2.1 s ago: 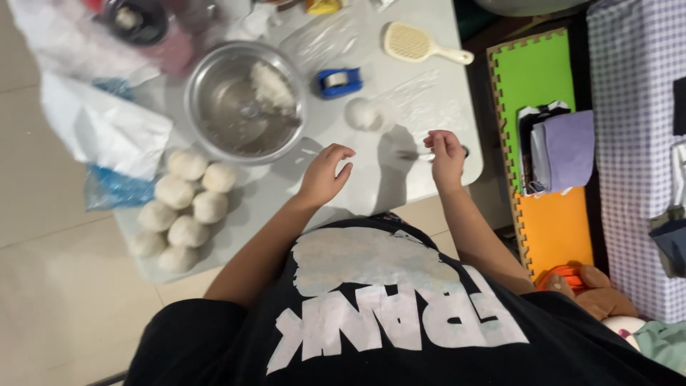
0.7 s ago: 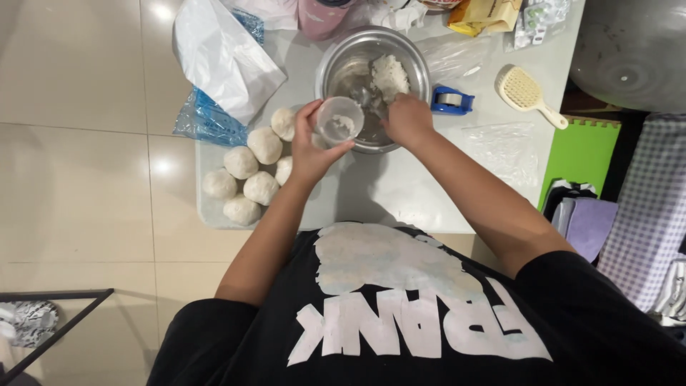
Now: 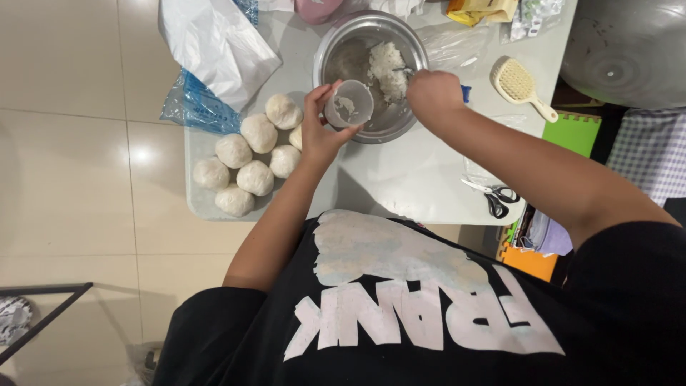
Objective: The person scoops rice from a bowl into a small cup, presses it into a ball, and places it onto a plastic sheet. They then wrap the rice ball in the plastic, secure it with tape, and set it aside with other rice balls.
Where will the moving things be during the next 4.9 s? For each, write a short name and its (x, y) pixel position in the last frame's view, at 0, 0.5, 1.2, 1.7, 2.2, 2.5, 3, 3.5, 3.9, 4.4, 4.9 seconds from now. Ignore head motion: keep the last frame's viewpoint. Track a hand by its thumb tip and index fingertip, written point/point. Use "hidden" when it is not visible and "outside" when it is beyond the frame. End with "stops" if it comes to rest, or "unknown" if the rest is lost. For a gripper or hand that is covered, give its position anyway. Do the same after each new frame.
small clear plastic cup: (348, 104) (345, 107) (334, 114) (323, 113) (371, 68) (372, 67) (377, 92) (374, 95) (370, 92) (375, 89) (367, 93)
metal spoon: (403, 72) (387, 84) (388, 102) (398, 110) (494, 71) (537, 80) (450, 107) (445, 119) (524, 134) (480, 126) (420, 115)
clump of white rice: (388, 71) (383, 80) (364, 117) (362, 114) (407, 61) (391, 75) (387, 99) (381, 103) (374, 98) (381, 91) (371, 104)
left hand: (361, 125)/(328, 88) (361, 129)/(327, 92) (346, 140)/(317, 99) (337, 140)/(301, 100) (385, 96)/(341, 26) (385, 95)/(351, 27) (389, 115)/(361, 54) (389, 115)/(356, 57) (387, 111)/(352, 53) (396, 112)/(360, 53) (386, 113)/(348, 57)
right hand: (422, 94)/(421, 90) (421, 63)/(416, 66) (399, 106)/(395, 103) (397, 107)/(397, 108) (449, 73)/(448, 74) (476, 99)/(462, 75) (427, 106)/(416, 90) (427, 127)/(414, 104) (454, 122)/(436, 98) (436, 127)/(423, 108) (412, 134)/(398, 108)

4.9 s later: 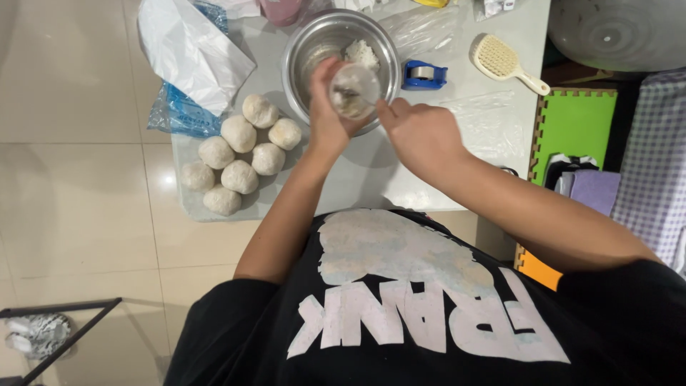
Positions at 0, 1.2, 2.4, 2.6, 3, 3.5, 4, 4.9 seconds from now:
small clear plastic cup: (354, 91) (327, 100) (318, 88) (330, 88) (349, 82) (342, 86) (339, 87) (338, 90)
metal spoon: (359, 96) (386, 84) (413, 80) (414, 75) (382, 77) (373, 71) (369, 93) (373, 98)
clump of white rice: (349, 100) (322, 104) (380, 57) (381, 56) (354, 66) (346, 72) (342, 72) (343, 78)
left hand: (377, 109)/(333, 59) (348, 115)/(308, 75) (334, 104)/(297, 55) (345, 105)/(311, 52) (362, 100)/(325, 42) (360, 106)/(318, 48) (360, 105)/(314, 48) (357, 110)/(316, 55)
right hand: (402, 127)/(385, 102) (399, 100)/(400, 88) (437, 92)/(420, 85) (440, 88)/(424, 79) (424, 109)/(402, 83) (429, 111)/(401, 80) (420, 125)/(391, 100) (442, 111)/(404, 96)

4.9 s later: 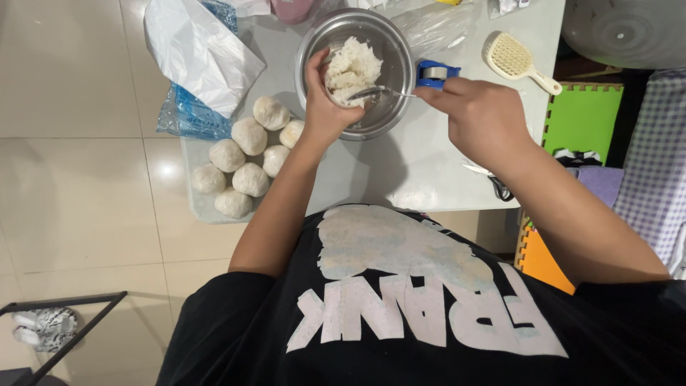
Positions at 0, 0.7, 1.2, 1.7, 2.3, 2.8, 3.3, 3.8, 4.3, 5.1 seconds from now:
small clear plastic cup: (347, 84) (354, 83) (358, 86) (356, 81) (366, 81) (369, 79) (366, 89) (355, 95) (356, 91) (359, 86)
metal spoon: (386, 91) (388, 91) (411, 48) (390, 74) (431, 49) (392, 82) (402, 74) (372, 94) (384, 76) (380, 93)
clump of white rice: (353, 71) (358, 68) (363, 76) (359, 82) (370, 77) (368, 86) (368, 93) (356, 95) (357, 91) (357, 87)
left hand: (367, 103)/(325, 48) (374, 102)/(333, 42) (377, 106)/(338, 44) (374, 102)/(335, 39) (386, 101)/(348, 37) (391, 101)/(350, 38) (385, 109)/(348, 50) (376, 111)/(332, 59) (375, 108)/(329, 55) (377, 103)/(331, 48)
right hand: (455, 104)/(417, 89) (456, 110)/(421, 89) (477, 93)/(443, 65) (448, 108)/(420, 84) (485, 91)/(459, 65) (441, 122)/(414, 91) (453, 110)/(426, 83) (423, 130)/(396, 99) (443, 109)/(414, 88) (426, 133)/(401, 100)

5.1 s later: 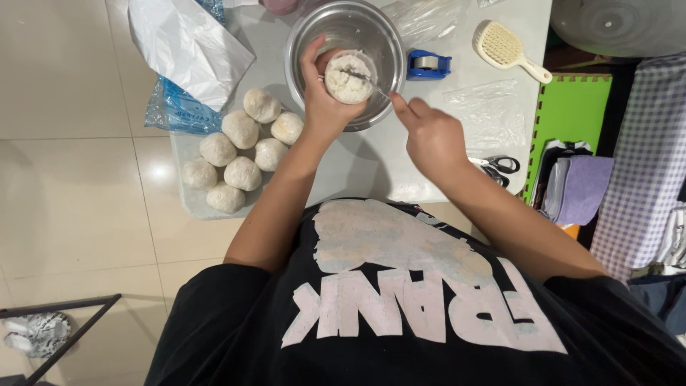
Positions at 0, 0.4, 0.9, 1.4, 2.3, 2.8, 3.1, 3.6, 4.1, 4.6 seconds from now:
small clear plastic cup: (350, 77) (349, 74) (353, 78) (355, 86) (372, 113) (369, 112) (359, 113) (318, 137) (316, 162) (315, 161)
metal spoon: (372, 85) (383, 72) (386, 78) (415, 64) (380, 67) (389, 66) (404, 45) (391, 68) (379, 69) (360, 43)
steel bowl: (345, 65) (345, 65) (345, 65) (345, 65) (345, 65) (345, 65) (345, 65) (345, 65) (345, 65) (331, 66)
clump of white rice: (349, 78) (349, 74) (353, 77) (355, 84) (373, 111) (370, 110) (360, 111) (318, 135) (316, 161) (315, 160)
left hand: (369, 95)/(322, 38) (370, 94)/(322, 34) (375, 99)/(326, 36) (367, 113)/(302, 30) (374, 145)/(350, 30) (370, 145)/(334, 31) (361, 145)/(322, 39) (337, 160)/(277, 92) (338, 177)/(302, 143) (307, 182)/(288, 148)
right hand: (420, 125)/(393, 92) (442, 117)/(415, 84) (442, 119)/(412, 90) (439, 93)/(430, 74) (443, 69)/(425, 67) (458, 66)/(431, 65) (463, 55)/(440, 51) (419, 74)/(414, 73) (406, 79)/(407, 76) (390, 54)/(382, 48)

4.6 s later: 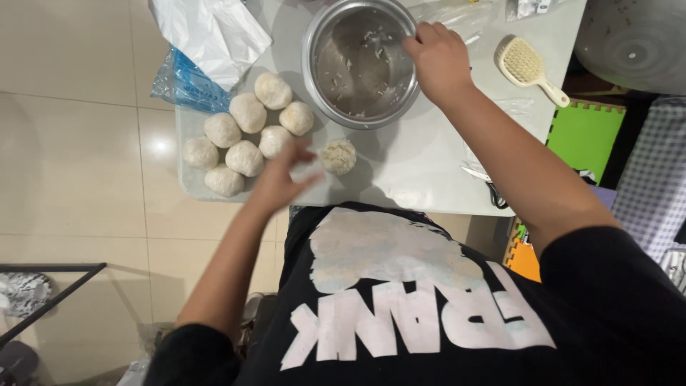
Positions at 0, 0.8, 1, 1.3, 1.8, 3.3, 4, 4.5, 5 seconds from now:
metal spoon: (392, 41) (398, 37) (413, 35) (429, 50) (429, 67) (396, 81) (426, 65) (419, 58) (469, 16)
steel bowl: (361, 62) (373, 68) (383, 59) (396, 49) (423, 53) (437, 45) (435, 50) (444, 50) (450, 50)
left hand: (320, 177)/(305, 141) (323, 57)/(324, 66) (332, 54)/(329, 63) (316, 40)/(313, 57) (324, 31)/(325, 52) (333, 10)/(333, 28) (336, 14)/(331, 36) (348, 14)/(338, 35) (355, 10)/(342, 33)
right hand: (422, 56)/(414, 49) (428, 79)/(419, 67) (441, 81)/(432, 63) (449, 88)/(447, 81) (454, 103)/(455, 95) (423, 119)/(410, 101) (461, 98)/(445, 85) (462, 85)/(455, 76) (493, 57)/(497, 51)

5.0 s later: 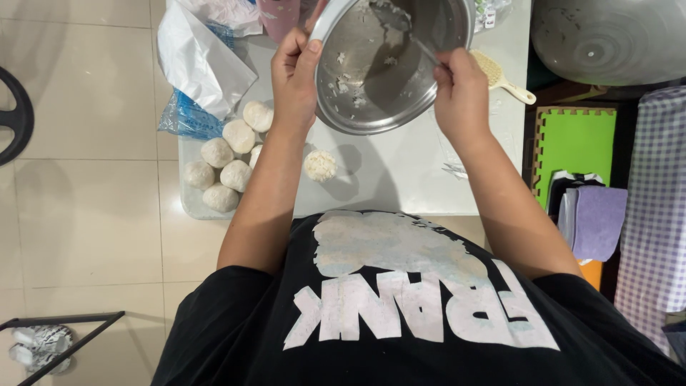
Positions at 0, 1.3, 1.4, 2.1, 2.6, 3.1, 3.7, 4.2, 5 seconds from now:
metal spoon: (413, 38) (396, 71) (391, 75) (391, 67) (370, 67) (349, 85) (391, 75) (396, 66) (361, 88)
steel bowl: (389, 56) (382, 56) (383, 55) (379, 55) (383, 55) (379, 54) (382, 55) (385, 56) (375, 61)
left hand: (316, 40)/(310, 60) (320, 46)/(313, 62) (318, 44)/(311, 62) (304, 42)/(297, 61) (303, 41)/(299, 60) (300, 41)/(296, 61) (304, 43)/(298, 65) (321, 45)/(309, 65) (309, 52)/(300, 71)
right hand: (439, 67)/(441, 61) (431, 74)/(426, 70) (425, 84)/(419, 78) (432, 82)/(420, 75) (411, 72)/(399, 64) (392, 110)/(372, 96) (428, 94)/(417, 86) (434, 75)/(423, 68) (393, 94)/(382, 93)

